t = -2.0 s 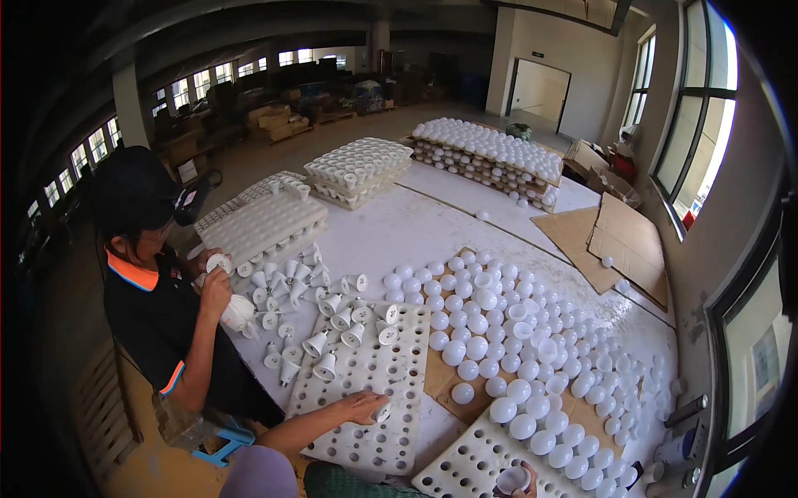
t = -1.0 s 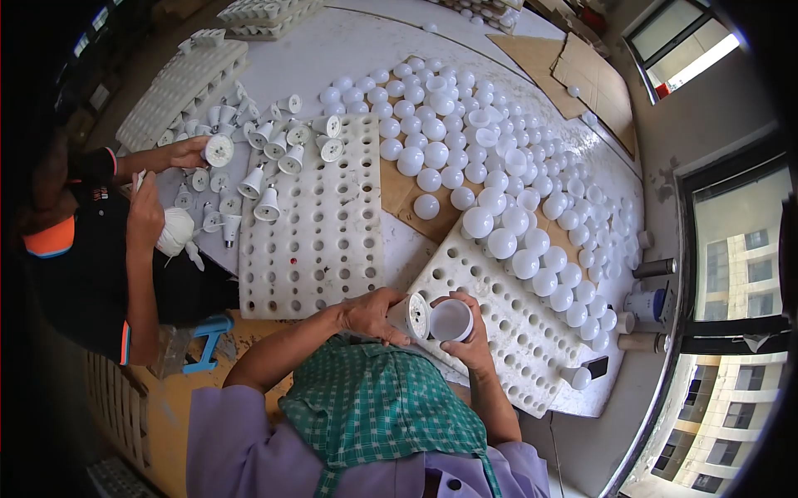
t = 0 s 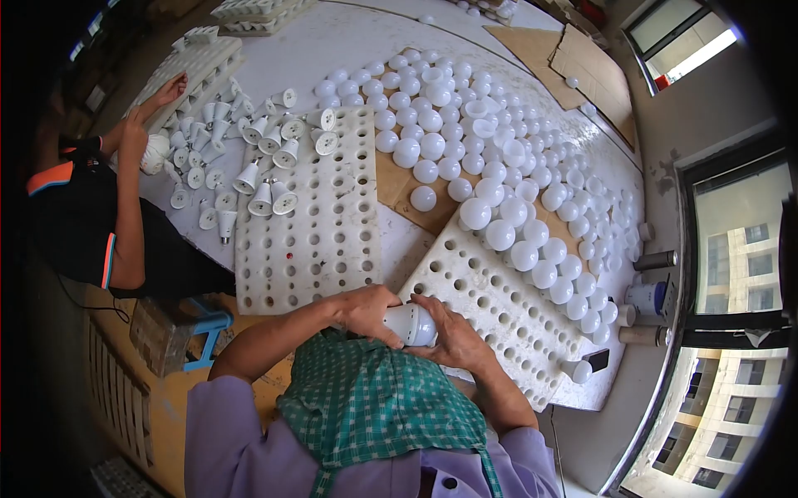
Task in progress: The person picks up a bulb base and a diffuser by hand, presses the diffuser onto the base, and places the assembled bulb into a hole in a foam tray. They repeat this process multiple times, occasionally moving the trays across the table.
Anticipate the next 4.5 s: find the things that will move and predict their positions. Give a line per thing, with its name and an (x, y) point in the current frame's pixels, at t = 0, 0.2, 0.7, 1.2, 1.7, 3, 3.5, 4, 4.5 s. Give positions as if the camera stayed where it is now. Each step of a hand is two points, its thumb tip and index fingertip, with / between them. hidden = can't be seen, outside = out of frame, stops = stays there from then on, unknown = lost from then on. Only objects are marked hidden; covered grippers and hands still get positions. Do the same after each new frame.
white bulb base: (397, 322) (397, 324) (415, 334) (526, 328) hidden hidden hidden hidden hidden
white dome diffuser: (421, 326) (421, 329) (439, 342) (542, 341) (571, 358) stops
white bulb base: (283, 203) (283, 203) (283, 203) (283, 203) (283, 203) (287, 200) (386, 221) (413, 290) (413, 308)
white dome diffuser: hidden hidden hidden hidden hidden (536, 288) (477, 306) (465, 308) (452, 315)
left hand: (396, 347)/(394, 326) (403, 351)/(398, 331) (426, 362)/(415, 334) (390, 293)/(387, 282) (365, 269)/(360, 263) (279, 205)/(291, 191) (365, 234)/(381, 202) (418, 323)/(428, 290) (414, 340)/(420, 307)
right hand: (410, 352)/(417, 295) (403, 349)/(410, 295) (418, 347)/(428, 321) (526, 341)/(554, 328) (581, 332)/(600, 323) (553, 273)/(540, 255) (510, 303)/(480, 276) (453, 324)/(471, 277) (434, 337)/(450, 287)

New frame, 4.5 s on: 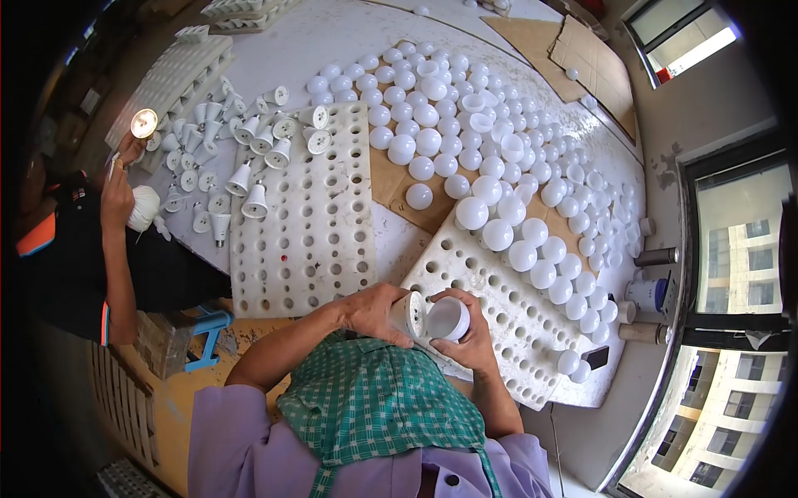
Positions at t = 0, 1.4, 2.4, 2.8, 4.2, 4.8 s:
white bulb base: (408, 315) (422, 328) hidden hidden hidden hidden
white dome diffuser: (448, 320) (434, 332) (553, 350) stops
white bulb base: hidden hidden (292, 193) (280, 185) (389, 298) (384, 315)
white dome diffuser: (419, 195) (419, 195) (419, 195) (415, 196) (432, 301) (408, 317)
left hand: (408, 348)/(414, 313) (427, 367)/(408, 339) (311, 236)/(310, 218) (277, 211)/(283, 184) (388, 333)/(395, 306) (387, 340)/(385, 316)
right hand: (429, 345)/(445, 294) (417, 346)/(439, 310) (497, 274)/(506, 256) (404, 206)/(415, 185) (411, 328)/(429, 275) (397, 341)/(404, 287)

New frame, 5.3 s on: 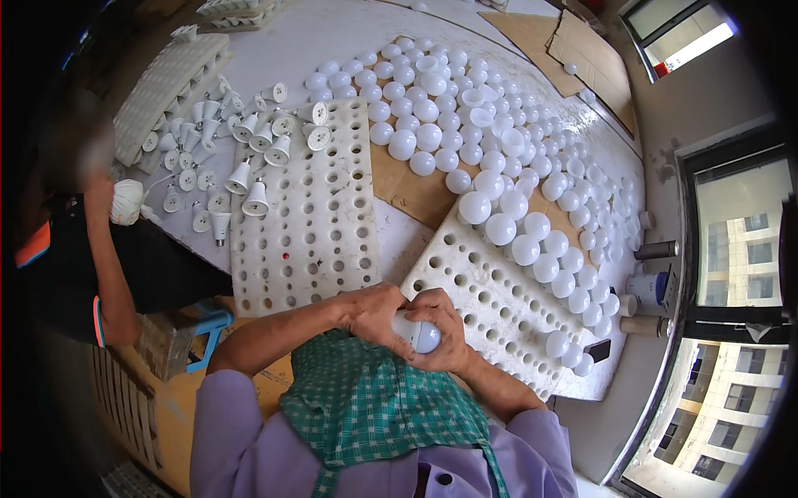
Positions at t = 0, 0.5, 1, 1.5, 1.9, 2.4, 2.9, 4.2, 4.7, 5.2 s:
white bulb base: (404, 329) (426, 335) (531, 324) hidden hidden hidden hidden hidden hidden hidden
white dome diffuser: (425, 336) (440, 344) (541, 333) stops
white bulb base: hidden hidden hidden (277, 198) (277, 198) (290, 192) (336, 223) (391, 328) (387, 333) (410, 340)
white dome diffuser: (458, 182) (458, 182) (458, 182) (458, 182) (440, 181) (413, 181) (413, 254) (415, 333) (408, 342) (428, 348)
left hand: (405, 359)/(400, 327) (420, 364)/(408, 332) (406, 311)/(405, 289) (304, 236)/(307, 219) (263, 215)/(268, 195) (273, 195)/(291, 175) (331, 245)/(349, 217) (399, 356)/(390, 329) (405, 346)/(393, 324) (422, 352)/(408, 337)
right hand: (399, 344)/(407, 315) (419, 350)/(432, 324) (527, 337)/(552, 321) (429, 239)/(439, 208) (431, 177)/(451, 159) (399, 179)/(413, 168) (406, 275)/(415, 226) (402, 359)/(405, 307) (393, 352)/(399, 319) (413, 352)/(422, 329)

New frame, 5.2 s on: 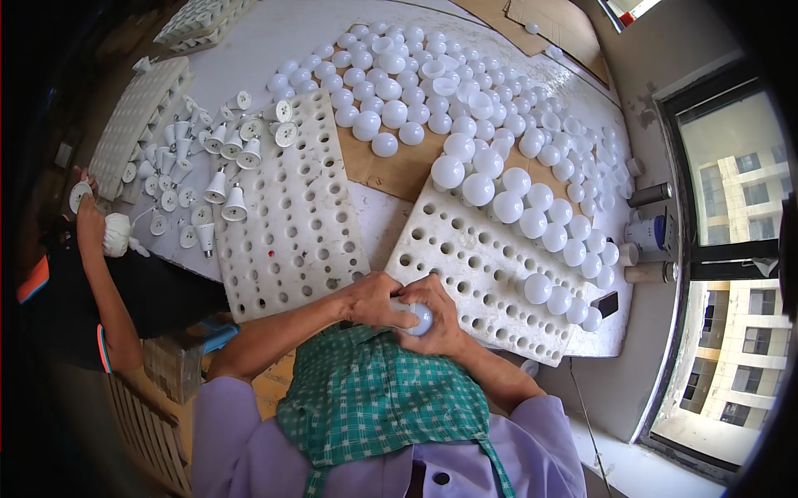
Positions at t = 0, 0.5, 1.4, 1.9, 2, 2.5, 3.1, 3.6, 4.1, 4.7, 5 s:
white bulb base: (398, 314) (499, 270) hidden hidden hidden hidden hidden hidden hidden hidden hidden
white dome diffuser: (418, 319) (514, 274) stops
white bulb base: (234, 205) (234, 205) (234, 205) (246, 212) (245, 213) (293, 235) (371, 266) (374, 266) (371, 284) (363, 298) (372, 298)
white dome diffuser: (384, 144) (384, 144) (380, 143) (383, 169) (385, 187) (405, 239) (415, 255) (415, 255) (396, 281) (383, 300) (391, 302)
left hand: (410, 323)/(397, 311) (369, 268)/(364, 262) (229, 225)/(226, 198) (231, 217)/(238, 195) (232, 214)/(239, 195) (300, 253)/(305, 226) (381, 292)/(389, 271) (381, 295)/(389, 274) (373, 313)/(366, 296) (386, 307)/(373, 301) (391, 310)/(378, 296)
right hand: (401, 325)/(404, 298) (504, 282)/(516, 257) (375, 160)/(377, 130) (371, 170)/(385, 151) (378, 191)/(386, 168) (402, 261)/(401, 213) (429, 261)/(406, 230) (430, 261)/(407, 232) (388, 318)/(384, 256) (378, 319)/(369, 273) (378, 314)/(374, 276)

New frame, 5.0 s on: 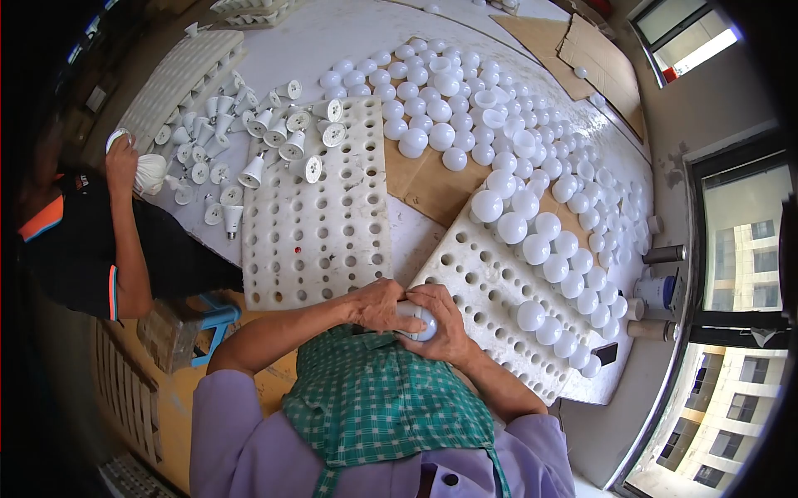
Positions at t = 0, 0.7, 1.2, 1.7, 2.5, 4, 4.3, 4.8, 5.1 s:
white bulb base: (400, 316) (465, 298) hidden hidden hidden hidden hidden hidden hidden
white dome diffuser: (421, 324) (485, 309) (509, 297) stops
white bulb base: (307, 168) (307, 168) (308, 166) (311, 183) (381, 240) (385, 310) (402, 319) hidden hidden
white dome diffuser: (454, 158) (454, 158) (454, 158) (447, 160) (441, 243) (409, 315) (424, 325) (478, 277) hidden
left hand: (419, 331)/(404, 315) (409, 293)/(409, 274) (294, 185)/(296, 161) (304, 200)/(307, 175) (384, 263)/(392, 247) (395, 338)/(391, 304) (408, 344)/(390, 317) (320, 235)/(315, 218) (264, 196)/(262, 174)
right hand: (404, 332)/(410, 297) (470, 316)/(490, 291) (455, 254)/(463, 228) (433, 166)/(457, 149) (444, 258)/(437, 215) (383, 328)/(390, 284) (401, 332)/(409, 307) (474, 289)/(481, 262) (445, 245)/(456, 219)

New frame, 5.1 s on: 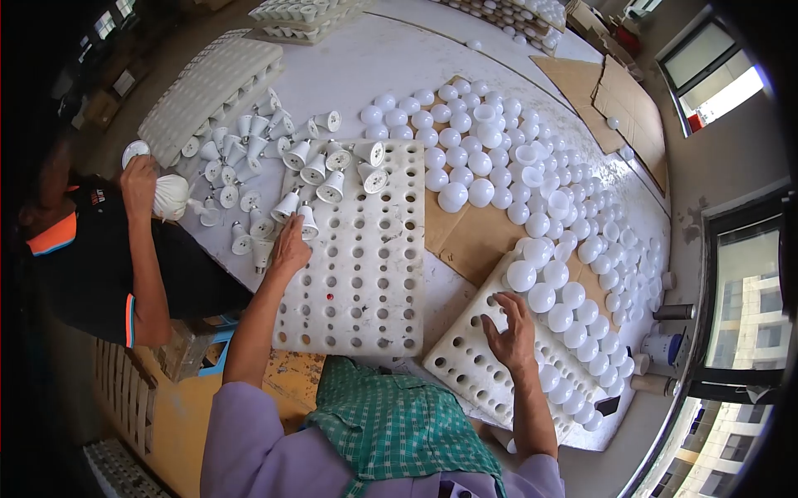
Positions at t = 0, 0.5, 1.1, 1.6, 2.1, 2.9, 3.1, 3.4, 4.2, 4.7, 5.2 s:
white bulb base: (305, 224) (324, 230) (391, 281) (432, 347) (427, 371) (432, 379) (437, 382) (440, 387) (440, 388) (466, 340) hidden
white dome diffuser: (453, 195) (448, 199) (474, 281) (476, 347) (455, 373) (449, 383) (454, 386) (457, 391) (457, 392) (492, 340) (479, 323)
left hand: (299, 239)/(298, 216) (309, 235)/(319, 216) (389, 310)/(404, 279) (433, 373)/(441, 350) (420, 395)/(423, 364) (440, 400)/(425, 368) (441, 398)/(428, 367) (448, 403)/(434, 377) (446, 399)/(428, 379) (440, 332)/(443, 350) (329, 225)/(319, 198)
right hand: (484, 320)/(497, 297) (445, 209)/(453, 179) (463, 302)/(475, 258) (477, 377)/(472, 323) (443, 403)/(448, 348) (433, 388)/(440, 366) (437, 388)/(445, 373) (438, 395)/(447, 376) (442, 397)/(449, 383) (466, 352)/(496, 322) (479, 313)/(492, 282)

